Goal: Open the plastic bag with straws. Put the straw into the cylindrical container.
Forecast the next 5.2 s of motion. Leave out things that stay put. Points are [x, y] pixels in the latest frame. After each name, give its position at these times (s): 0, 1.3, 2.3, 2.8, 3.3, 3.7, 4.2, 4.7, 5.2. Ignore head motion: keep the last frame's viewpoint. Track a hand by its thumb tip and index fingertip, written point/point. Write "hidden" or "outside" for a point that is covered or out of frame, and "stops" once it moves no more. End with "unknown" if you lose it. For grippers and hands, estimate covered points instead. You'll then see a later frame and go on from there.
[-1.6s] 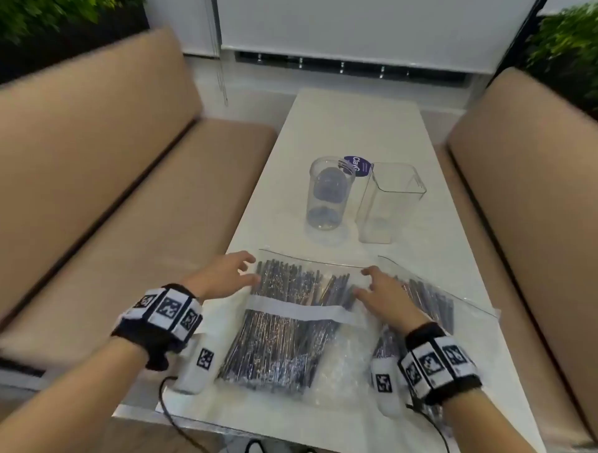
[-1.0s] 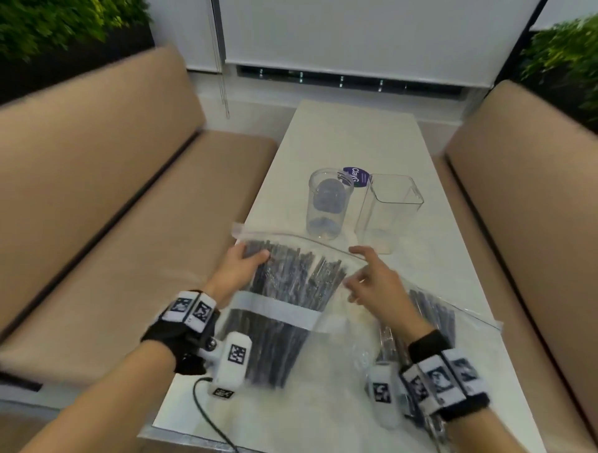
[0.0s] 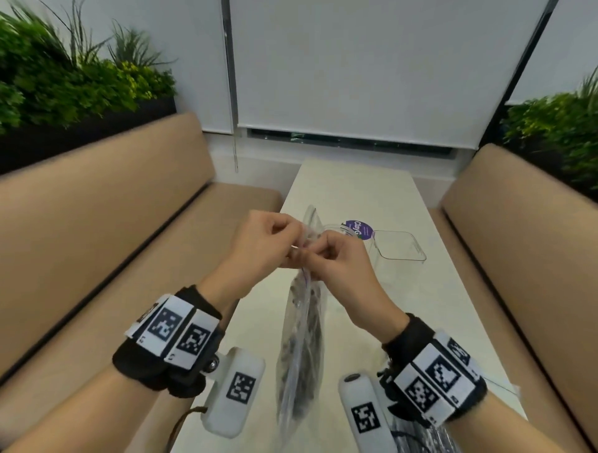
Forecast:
clear zip plastic bag: [302, 332] [312, 340] [293, 295] [289, 303] [293, 287] [292, 298] [291, 302] [293, 312] [291, 313]
bundle of thin wrapped black straws: [302, 341] [310, 354] [293, 300] [284, 307] [291, 283] [271, 288] [278, 271] [282, 279] [285, 283]
left hand: [293, 235]/[304, 243] [311, 241]/[313, 245] [248, 246]/[277, 241] [251, 287]/[259, 238] [278, 311]/[270, 265] [279, 316]/[289, 281] [282, 279]/[278, 276] [280, 290]/[281, 283] [281, 297]/[280, 289]
right hand: [293, 253]/[308, 260] [307, 236]/[315, 245] [357, 268]/[349, 255] [338, 293]/[327, 287] [315, 298]/[302, 270] [316, 282]/[297, 261] [300, 272]/[312, 250] [324, 283]/[325, 262] [335, 291]/[321, 276]

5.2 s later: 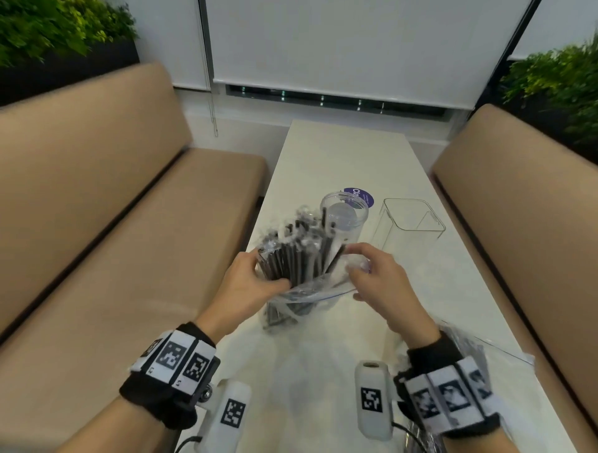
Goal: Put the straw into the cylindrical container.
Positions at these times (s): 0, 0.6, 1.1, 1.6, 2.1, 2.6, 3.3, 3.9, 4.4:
clear zip plastic bag: [304, 297] [305, 310] [305, 320] [299, 313] [299, 306] [293, 288] [297, 297] [290, 305] [294, 303]
bundle of thin wrapped black straws: [294, 263] [286, 272] [301, 274] [278, 263] [279, 256] [276, 246] [275, 256] [280, 257] [274, 258]
handful of thin black straws: hidden hidden hidden [340, 246] [341, 237] [415, 108] [350, 195] [350, 172] [350, 172]
left hand: [292, 280]/[289, 270] [296, 305]/[291, 279] [295, 314]/[298, 265] [300, 278]/[291, 255] [300, 271]/[289, 250] [295, 263]/[286, 238] [292, 275]/[286, 254] [298, 274]/[292, 244] [295, 266]/[290, 246]
right hand: [354, 271]/[337, 253] [344, 295]/[326, 283] [310, 267]/[306, 252] [329, 240]/[326, 230] [331, 227]/[322, 241] [419, 92]/[423, 95] [356, 171]/[366, 174] [281, 237]/[285, 226] [316, 215]/[315, 223]

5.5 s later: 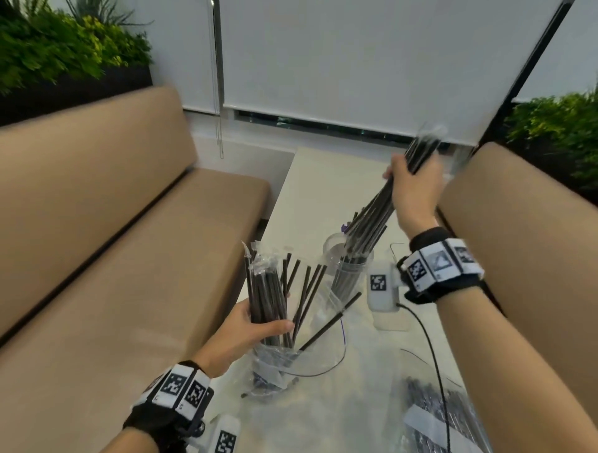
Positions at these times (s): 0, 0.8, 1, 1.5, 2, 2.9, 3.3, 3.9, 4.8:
clear zip plastic bag: [294, 360] [295, 363] [292, 364] [288, 377] [302, 355] [308, 359] [306, 366] [306, 353] [303, 360]
bundle of thin wrapped black straws: [269, 308] [271, 311] [269, 311] [283, 311] [276, 310] [289, 306] [294, 311] [288, 308] [280, 312]
handful of thin black straws: [385, 205] [350, 249] [350, 249] [350, 249] hidden hidden hidden hidden hidden
handful of thin black straws: hidden hidden hidden hidden [350, 274] [342, 285] [329, 293] [371, 259] [374, 216]
left hand: [295, 325]/[288, 298] [294, 326]/[289, 299] [294, 326]/[288, 300] [289, 342]/[296, 318] [296, 327]/[296, 293] [310, 311]/[309, 290] [310, 315]/[314, 296] [304, 309]/[304, 293] [296, 317]/[297, 295]
right hand: [398, 156]/[399, 158] [380, 186]/[384, 176] [327, 285]/[348, 268] [272, 312]/[279, 298] [339, 247]/[336, 256] [324, 273]/[321, 269] [309, 285]/[306, 280] [362, 230]/[359, 230] [365, 199]/[377, 194]

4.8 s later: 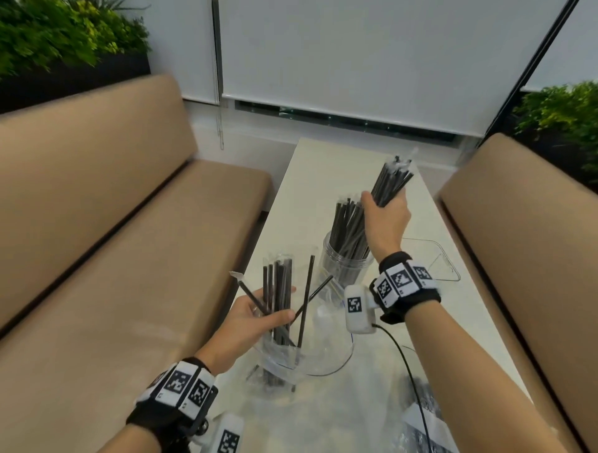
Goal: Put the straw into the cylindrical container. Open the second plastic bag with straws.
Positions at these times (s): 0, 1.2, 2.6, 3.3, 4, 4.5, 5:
clear zip plastic bag: [301, 357] [300, 356] [326, 366] stops
bundle of thin wrapped black straws: [278, 308] [281, 309] hidden [344, 241] stops
handful of thin black straws: [376, 210] [354, 240] hidden hidden hidden hidden hidden
right hand: [367, 192]/[379, 187] [317, 271]/[332, 300] unknown

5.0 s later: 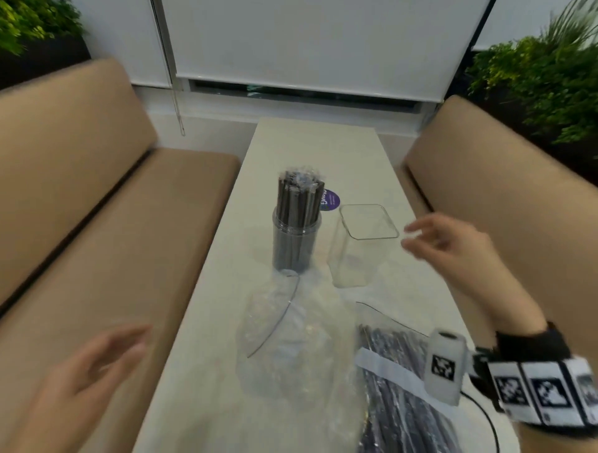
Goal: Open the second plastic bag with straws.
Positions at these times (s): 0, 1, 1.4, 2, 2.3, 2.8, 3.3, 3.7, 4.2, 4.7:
clear zip plastic bag: [406, 388] [359, 337] [348, 343] [340, 352] [337, 344] [345, 330] [351, 321] [357, 324] [375, 327] [374, 329]
bundle of thick wrapped black straws: [402, 392] [357, 347] [354, 343] [350, 353] [346, 345] [353, 325] [353, 325] [362, 328] [393, 336] [382, 325]

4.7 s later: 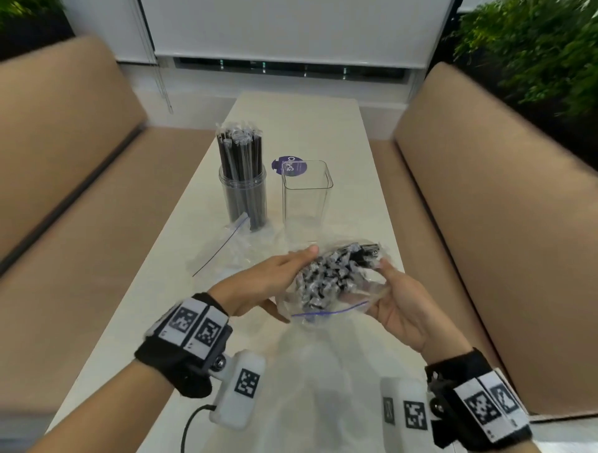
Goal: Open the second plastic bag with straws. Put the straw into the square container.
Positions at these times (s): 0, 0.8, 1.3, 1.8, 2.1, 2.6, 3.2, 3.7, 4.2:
clear zip plastic bag: [332, 285] [323, 276] [323, 288] [314, 269] [307, 273] [308, 261] [308, 255] [304, 268] [304, 262]
bundle of thick wrapped black straws: [332, 277] [325, 250] [325, 248] [303, 229] [287, 230] [293, 221] [294, 223] [295, 232] [291, 227]
handful of thick black straws: hidden hidden hidden hidden [326, 213] [356, 178] [402, 56] [318, 168] [313, 156]
left hand: [320, 248]/[326, 258] [306, 281]/[296, 279] [317, 280]/[317, 233] [309, 256]/[295, 236] [300, 260]/[287, 237] [304, 244]/[288, 221] [301, 247]/[287, 222] [297, 256]/[286, 236] [295, 249]/[280, 228]
right hand: [376, 256]/[351, 257] [352, 279]/[343, 264] [342, 245]/[332, 225] [337, 237]/[352, 187] [313, 214]/[317, 193] [350, 150]/[342, 157] [420, 14]/[431, 12] [310, 156]/[313, 154] [367, 135]/[361, 145]

